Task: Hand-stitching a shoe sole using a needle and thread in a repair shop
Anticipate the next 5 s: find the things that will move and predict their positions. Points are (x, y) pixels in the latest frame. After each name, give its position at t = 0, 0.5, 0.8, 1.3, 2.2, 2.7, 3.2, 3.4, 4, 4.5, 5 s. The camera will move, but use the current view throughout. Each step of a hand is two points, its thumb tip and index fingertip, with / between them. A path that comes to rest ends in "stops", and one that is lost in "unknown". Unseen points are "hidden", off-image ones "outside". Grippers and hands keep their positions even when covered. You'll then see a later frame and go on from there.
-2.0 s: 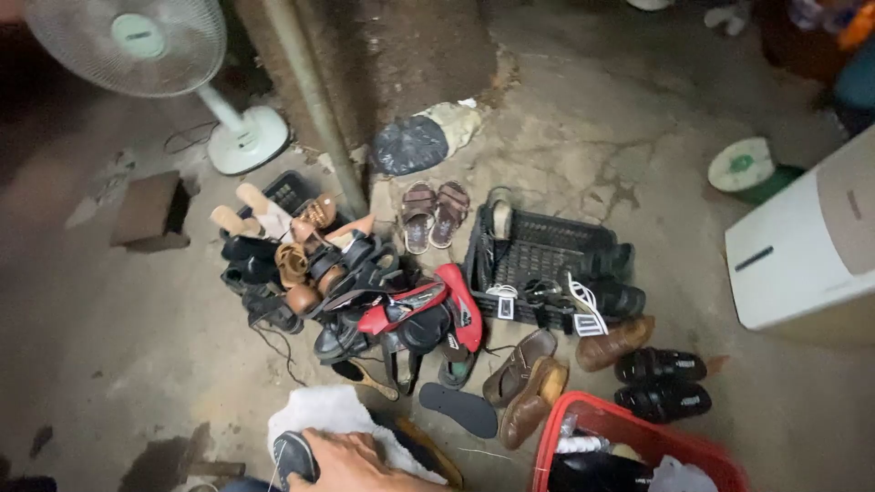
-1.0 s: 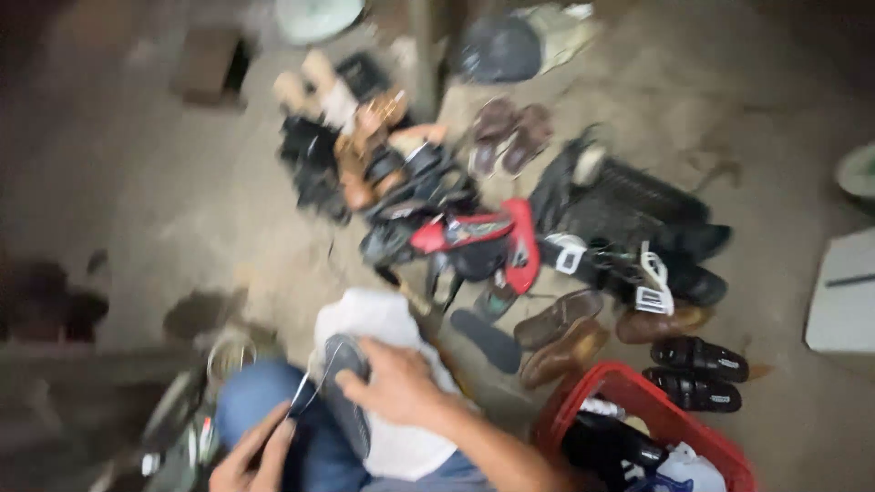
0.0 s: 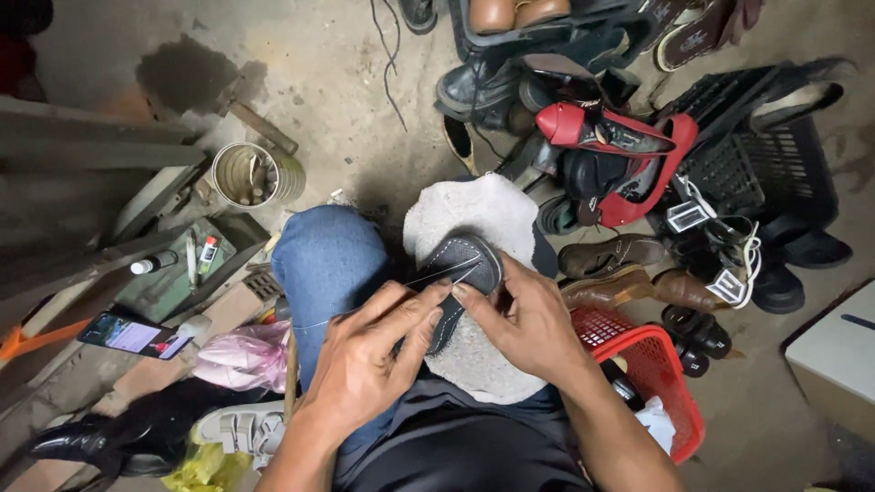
black shoe sole with white stitching: (454, 284) (453, 299) (455, 300) (453, 301) (425, 320) (425, 320) (425, 320) (425, 320) (412, 294) (420, 351) (409, 345)
stitching awl: (448, 284) (437, 290) (439, 290) (429, 290) (396, 286) (399, 288) (401, 276) (401, 274) hidden hidden (376, 293)
white thread: (417, 280) (417, 280) (417, 280) (418, 291) (490, 263) (470, 291) (460, 280) (452, 321) hidden hidden (413, 295)
left hand: (431, 318)/(447, 287) (416, 328)/(433, 295) (424, 327)/(440, 293) (417, 328)/(433, 293) (387, 308)/(404, 302) (395, 294)/(398, 309) (385, 298)/(398, 283) (384, 282)/(397, 280) unknown
right hand: (461, 292)/(467, 265) (457, 298)/(470, 274) (456, 301)/(470, 281) (450, 301)/(469, 282) (522, 267)/(523, 261) (504, 276)/(498, 265) (461, 305)/(454, 300) (473, 321)/(461, 322) (436, 317)/(410, 259) (441, 308)/(422, 273) (446, 302)/(424, 266)

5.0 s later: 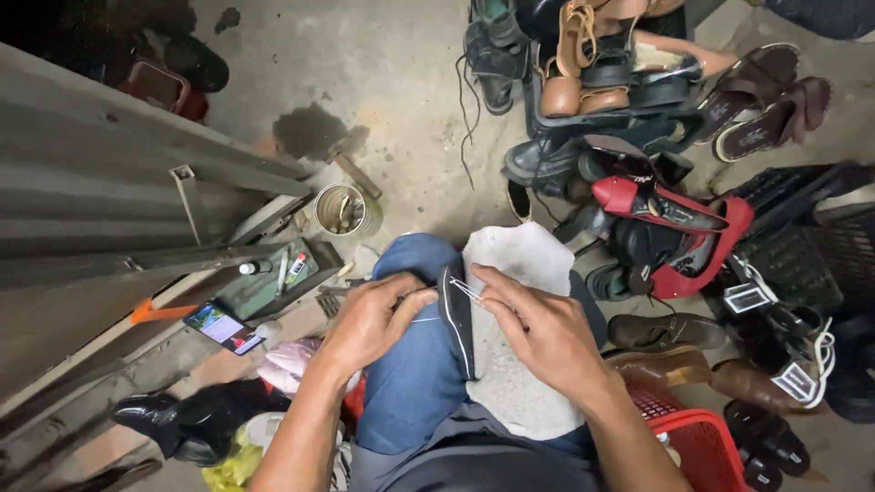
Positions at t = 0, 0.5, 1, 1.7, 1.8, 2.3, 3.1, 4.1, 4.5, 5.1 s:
black shoe sole with white stitching: (457, 323) (457, 323) (457, 323) (467, 317) (477, 315) (479, 316) (470, 322) (485, 316) (500, 310) (503, 305)
stitching awl: (431, 288) (426, 290) (362, 315) (432, 288) (449, 286) (462, 283) (297, 342) (459, 308) (468, 290) (510, 294)
white thread: (463, 288) (457, 285) (418, 293) (449, 276) (462, 278) (473, 271) (417, 303) (480, 295) (490, 275) (446, 297)
left hand: (431, 294)/(425, 303) (426, 293)/(419, 305) (404, 327)/(376, 331) (454, 277)/(458, 272) (463, 287)/(473, 288) (470, 284)/(472, 282) (325, 322)/(313, 307) (476, 300)/(489, 286) (473, 305)/(480, 278) (495, 322)/(511, 297)
right hand: (490, 302)/(476, 267) (491, 299)/(477, 266) (495, 306)/(480, 293) (464, 309)/(498, 291) (479, 303)/(503, 307) (487, 296)/(506, 311) (510, 299)/(525, 255) (493, 307)/(532, 318) (521, 309)/(543, 320) (526, 303)/(549, 321)

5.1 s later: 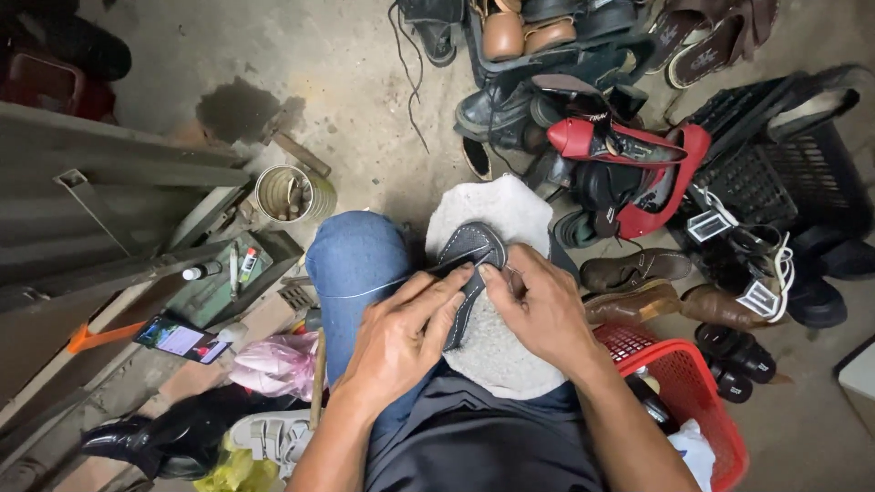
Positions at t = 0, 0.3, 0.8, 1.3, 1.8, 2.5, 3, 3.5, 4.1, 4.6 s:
black shoe sole with white stitching: (465, 277) (464, 279) (440, 286) (429, 296) (429, 296) (429, 296) (429, 296) (440, 289) (441, 291) (433, 296)
stitching awl: (468, 268) (466, 268) (426, 251) (402, 261) (409, 261) (312, 300) (340, 304) (399, 283) (418, 270) (223, 383)
white thread: (403, 279) (402, 279) (434, 246) (483, 236) (442, 254) (373, 272) (411, 266) (427, 264) (437, 252) (341, 306)
left hand: (455, 301)/(470, 271) (454, 301)/(469, 269) (408, 276)/(435, 266) (397, 272)/(405, 276) (411, 264)/(399, 286) (361, 296)/(322, 315) (377, 286)/(368, 298) (425, 285)/(435, 283) (431, 266)/(436, 258) (246, 378)/(244, 372)
right hand: (488, 272)/(515, 287) (487, 273)/(512, 290) (435, 271)/(463, 282) (532, 238)/(542, 241) (485, 286)/(470, 286) (455, 261)/(441, 248) (480, 310)/(468, 290) (442, 284)/(460, 272) (445, 279)/(465, 286) (543, 238)/(553, 225)

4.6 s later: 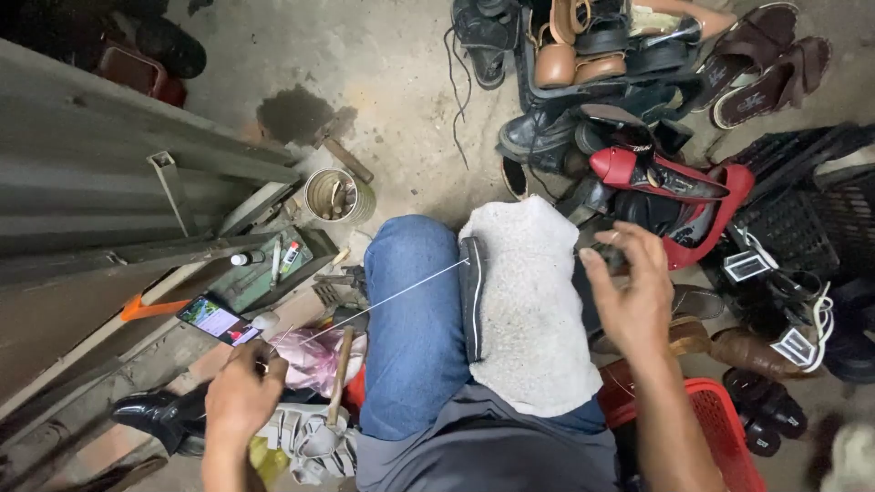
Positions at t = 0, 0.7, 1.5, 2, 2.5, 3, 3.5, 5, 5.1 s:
black shoe sole with white stitching: (472, 299) (472, 299) (490, 289) (489, 289) (484, 288) (476, 296) stops
stitching awl: (262, 362) (437, 293) (484, 274) (484, 279) (477, 268) (458, 270) (462, 271) (434, 290) (435, 296)
white thread: (383, 301) (480, 264) (435, 279) (436, 278) (491, 263) (534, 252) (498, 260) (462, 264) (470, 270)
left hand: (283, 360)/(281, 355) (458, 287)/(469, 273) (475, 300)/(489, 278) (474, 305)/(492, 287) (458, 292)/(481, 286) (448, 281)/(452, 285) (469, 277)/(465, 282) (459, 281)/(462, 276) (467, 287)/(472, 289)
right hand: (585, 254)/(595, 243) (511, 286)/(514, 266) (502, 281)/(527, 298) (502, 282)/(525, 300) (486, 280)/(514, 302) (567, 252)/(575, 243) (530, 292)/(517, 298) (467, 299)/(490, 254) (471, 292)/(492, 261)

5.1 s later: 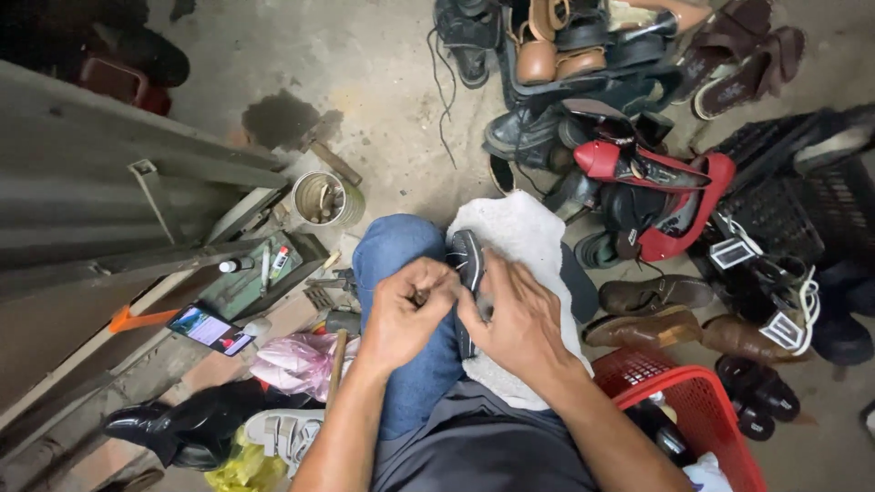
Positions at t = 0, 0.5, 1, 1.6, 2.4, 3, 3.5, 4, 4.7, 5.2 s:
black shoe sole with white stitching: (466, 290) (469, 287) (468, 288) (471, 286) (461, 296) (461, 296) (481, 286) (483, 284) (486, 281) (478, 285)
stitching awl: (424, 294) (452, 269) (437, 279) (457, 270) (263, 331) (434, 283) (462, 296) (474, 270) (485, 276) (476, 271)
white thread: (458, 267) (465, 253) (460, 257) (468, 248) (383, 286) (458, 266) (411, 284) (405, 278) (436, 272) (495, 276)
left hand: (455, 284)/(461, 285) (461, 260)/(455, 264) (443, 277)/(449, 270) (462, 257)/(462, 256) (281, 323)/(270, 324) (444, 286)/(456, 273) (473, 284)/(490, 268) (462, 290)/(477, 268) (471, 293)/(491, 285) (467, 290)/(481, 286)
right hand: (460, 288)/(480, 257) (478, 283)/(493, 282) (473, 284)/(492, 280) (474, 281)/(495, 288) (568, 256)/(579, 247) (504, 288)/(491, 303) (535, 265)/(528, 272) (495, 278)/(521, 294) (499, 277)/(520, 293) (485, 280)/(504, 298)

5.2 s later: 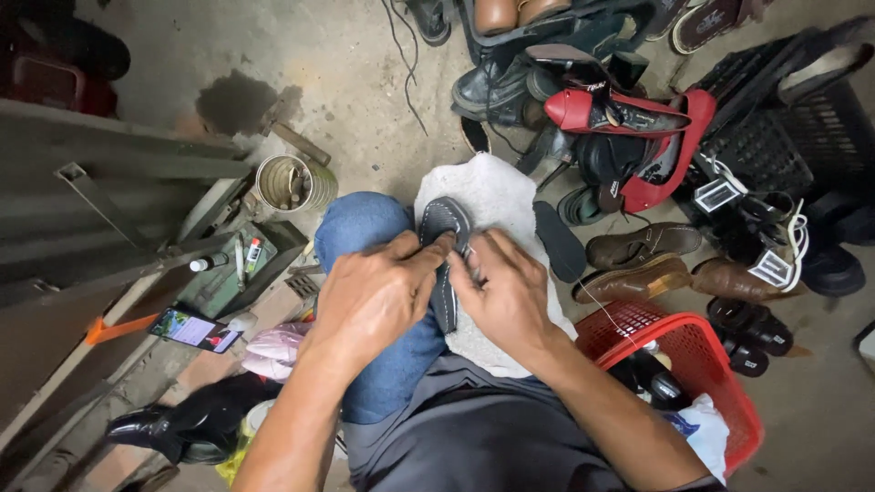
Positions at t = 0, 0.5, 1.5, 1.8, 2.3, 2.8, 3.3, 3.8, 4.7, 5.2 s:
black shoe sole with white stitching: (444, 260) (427, 272) (427, 272) (427, 272) (427, 272) (433, 266) (434, 263) (468, 284) (454, 294) (466, 294)
stitching awl: (437, 246) (409, 251) (410, 247) (326, 279) (334, 285) (392, 285) (420, 249) (308, 315) (427, 256) (449, 287)
white thread: (462, 247) (485, 232) (447, 246) (377, 257) (390, 256) (421, 249) (430, 233) (378, 273) (440, 234) (391, 263)
left hand: (430, 267)/(446, 260) (401, 259)/(411, 265) (420, 249)/(405, 259) (363, 270)/(330, 288) (365, 273)/(368, 287) (416, 270)/(416, 274) (419, 238)/(421, 228) (315, 329)/(325, 326) (424, 257)/(434, 233) (452, 271)/(467, 249)
right hand: (452, 253)/(474, 269) (535, 214)/(535, 225) (458, 257)/(440, 226) (449, 243)/(435, 220) (491, 289)/(482, 291) (426, 264)/(450, 265) (428, 262)/(458, 263) (461, 237)/(476, 256) (550, 211)/(535, 228) (487, 279)/(497, 260)

